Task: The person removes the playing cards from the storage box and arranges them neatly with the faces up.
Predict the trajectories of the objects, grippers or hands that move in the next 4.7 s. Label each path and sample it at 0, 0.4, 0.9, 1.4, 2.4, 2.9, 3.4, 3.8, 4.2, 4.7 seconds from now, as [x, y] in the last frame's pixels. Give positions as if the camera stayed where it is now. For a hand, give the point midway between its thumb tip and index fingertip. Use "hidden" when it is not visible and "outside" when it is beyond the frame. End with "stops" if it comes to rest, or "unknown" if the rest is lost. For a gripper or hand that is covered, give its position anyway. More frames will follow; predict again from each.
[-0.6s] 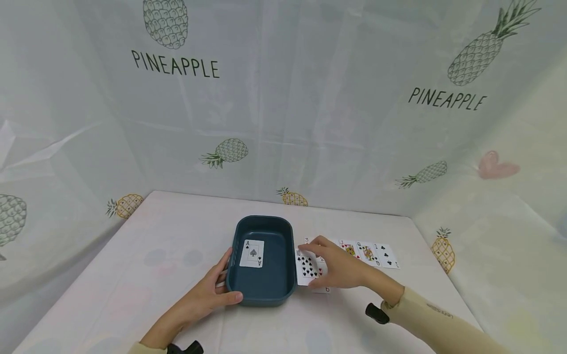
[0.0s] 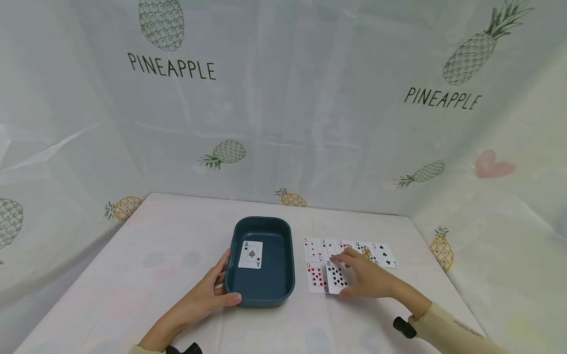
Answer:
right hand: [338, 281] [343, 282] [340, 285] [339, 285] [338, 286] [337, 285] [335, 283] [319, 269] [288, 254] [264, 248]

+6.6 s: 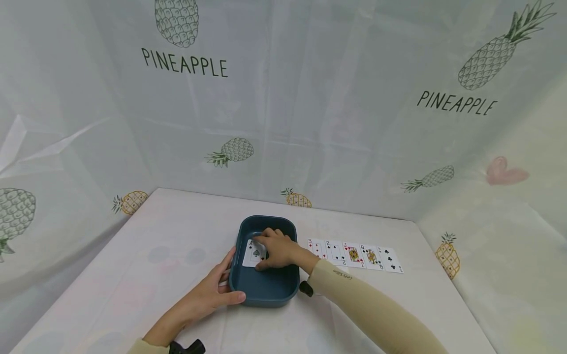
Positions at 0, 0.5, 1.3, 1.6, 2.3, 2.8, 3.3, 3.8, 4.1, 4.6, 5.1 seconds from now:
ace of spades playing card: [255, 253] [258, 251] [277, 253] [292, 255] [332, 265] [355, 269] [364, 276] [364, 283] stops
right hand: [253, 256] [255, 253] [274, 256] [290, 258] [331, 269] [356, 272] [365, 281] [366, 289] stops

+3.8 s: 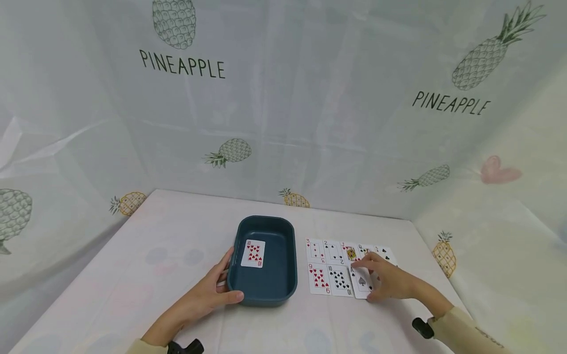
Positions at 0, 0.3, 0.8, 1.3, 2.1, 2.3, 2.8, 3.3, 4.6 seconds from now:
right hand: [363, 287] [362, 288] [361, 288] [360, 288] [356, 273] [342, 263] [297, 243] [265, 242] [250, 254]

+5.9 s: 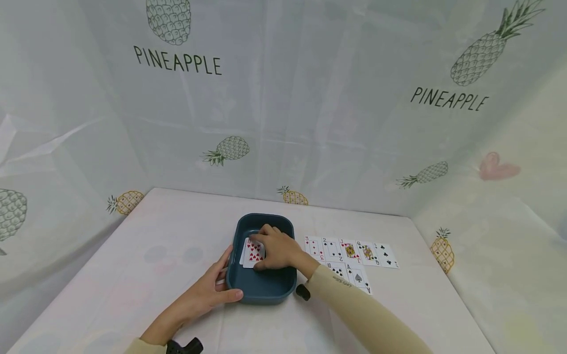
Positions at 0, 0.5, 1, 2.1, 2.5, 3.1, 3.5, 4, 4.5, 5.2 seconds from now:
ten of hearts playing card: [254, 252] [254, 251] [254, 249] [267, 245] [300, 246] [359, 264] [379, 275] [383, 282] stops
right hand: [251, 255] [250, 253] [250, 251] [265, 248] [299, 249] [361, 267] [381, 278] [385, 287] stops

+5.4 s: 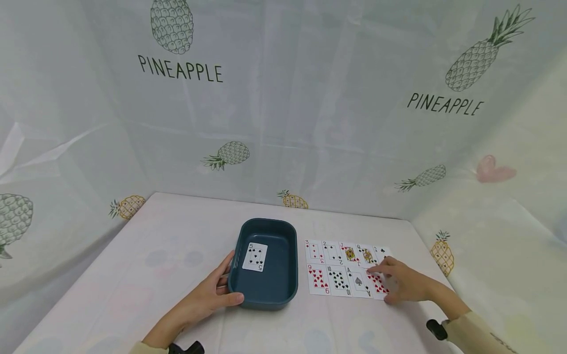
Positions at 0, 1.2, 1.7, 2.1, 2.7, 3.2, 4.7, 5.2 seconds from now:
right hand: [380, 291] [346, 261] [301, 249] [276, 245] [256, 248] [253, 253] [255, 260] [253, 258]

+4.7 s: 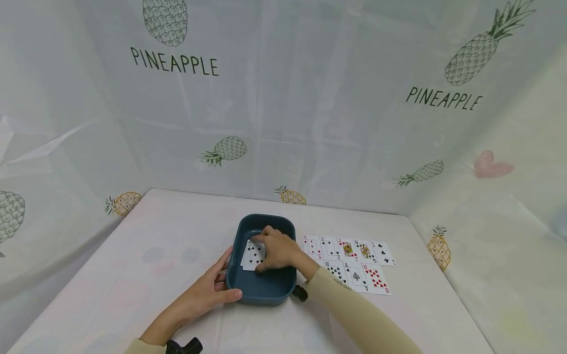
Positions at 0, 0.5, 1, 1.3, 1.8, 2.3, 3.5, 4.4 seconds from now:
five of spades playing card: [254, 255] [253, 252] [254, 250] [253, 249] [256, 246] [281, 241] [388, 262] [398, 281]
right hand: [252, 257] [250, 255] [251, 252] [250, 251] [254, 248] [280, 243] [393, 266] [399, 287]

